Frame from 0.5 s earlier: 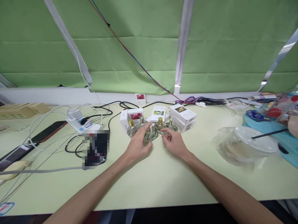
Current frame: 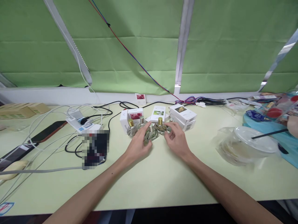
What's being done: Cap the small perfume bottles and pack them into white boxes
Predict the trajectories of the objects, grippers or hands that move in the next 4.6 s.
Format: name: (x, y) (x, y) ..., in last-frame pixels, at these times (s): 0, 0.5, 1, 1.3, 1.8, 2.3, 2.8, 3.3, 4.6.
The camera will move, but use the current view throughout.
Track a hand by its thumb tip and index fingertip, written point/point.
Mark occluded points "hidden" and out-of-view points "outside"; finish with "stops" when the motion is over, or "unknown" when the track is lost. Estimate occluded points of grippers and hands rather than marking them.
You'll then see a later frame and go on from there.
round glass perfume bottle with gold top: (162, 127) (161, 127) (161, 127) (160, 127) (162, 128) (163, 129) (164, 130) (164, 129) (168, 128)
right hand: (166, 132)/(163, 126) (162, 138)/(157, 127) (163, 137)/(158, 129) (164, 138)/(157, 129) (165, 136)/(159, 131) (168, 135)/(163, 134) (171, 129)/(172, 122) (165, 132)/(172, 118) (171, 133)/(173, 117)

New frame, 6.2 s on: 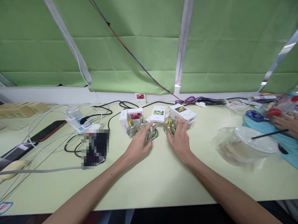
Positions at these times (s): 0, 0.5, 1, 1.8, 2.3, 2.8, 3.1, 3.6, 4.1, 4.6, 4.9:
left hand: (150, 140)/(152, 123) (151, 140)/(151, 122) (153, 142)/(152, 123) (147, 135)/(142, 123) (149, 137)/(149, 138) (151, 139)/(153, 133) (150, 141)/(153, 133) (150, 141)/(154, 131) (144, 134)/(143, 127) (144, 134)/(139, 119) (145, 133)/(140, 117)

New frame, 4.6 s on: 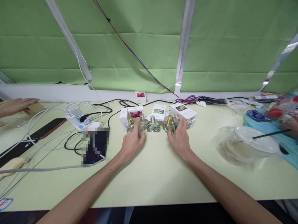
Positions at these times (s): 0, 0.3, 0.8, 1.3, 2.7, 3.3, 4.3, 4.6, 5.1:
right hand: (171, 129)/(177, 115) (171, 129)/(177, 115) (175, 130)/(174, 122) (166, 136)/(160, 125) (156, 132)/(162, 118) (156, 132)/(161, 118) (156, 132)/(163, 116) (156, 130)/(163, 116) (155, 129)/(162, 117)

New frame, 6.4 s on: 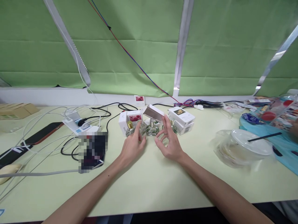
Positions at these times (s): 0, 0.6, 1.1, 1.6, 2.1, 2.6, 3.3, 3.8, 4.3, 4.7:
white box with light green picture: (154, 114) (141, 128) (143, 151) (146, 151) (147, 152) (147, 152) (148, 152) (153, 151) (155, 151) (156, 149)
left hand: (145, 137)/(141, 121) (132, 129)/(131, 124) (128, 132)/(135, 132) (136, 138)/(142, 134) (135, 145)/(145, 140) (134, 145)/(146, 142) (139, 150)/(148, 141) (153, 157)/(153, 139) (158, 161)/(157, 138) (160, 164)/(162, 142)
right hand: (156, 139)/(166, 114) (156, 150)/(158, 130) (158, 150)/(152, 136) (160, 149)/(150, 135) (159, 144)/(152, 136) (164, 141)/(154, 138) (163, 137)/(154, 139) (168, 134)/(157, 137) (167, 135)/(157, 135) (166, 136)/(157, 135)

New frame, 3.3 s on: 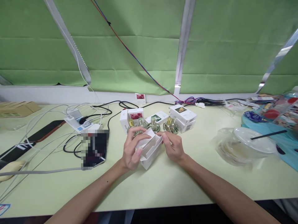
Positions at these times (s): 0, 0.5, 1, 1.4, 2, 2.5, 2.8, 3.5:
white box with light green picture: (150, 149) (155, 148) (157, 148) (157, 147) (158, 145) (158, 148) stops
left hand: (140, 148)/(150, 138) (154, 154)/(155, 137) (160, 158)/(159, 136) (162, 161)/(163, 140) (160, 159)/(161, 136) (161, 160)/(161, 136) (161, 158)/(162, 138) (161, 159)/(160, 139)
right hand: (165, 135)/(156, 137) (170, 132)/(159, 135) (169, 132)/(159, 133) (167, 134)/(158, 132) (165, 132)/(157, 130) (163, 134)/(155, 132) (161, 135)/(154, 134) (161, 133)/(152, 133)

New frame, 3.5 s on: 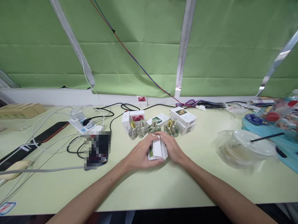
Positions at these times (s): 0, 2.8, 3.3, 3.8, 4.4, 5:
round glass perfume bottle with silver top: (155, 128) (155, 128) (155, 128) (155, 128) (156, 129) (157, 142)
white box with light green picture: (157, 149) (152, 144) (153, 146) (151, 151) (143, 144) (148, 140)
left hand: (162, 160)/(161, 140) (160, 155)/(151, 138) (160, 158)/(151, 140) (159, 170)/(152, 143) (149, 151)/(141, 133) (154, 141)/(145, 130)

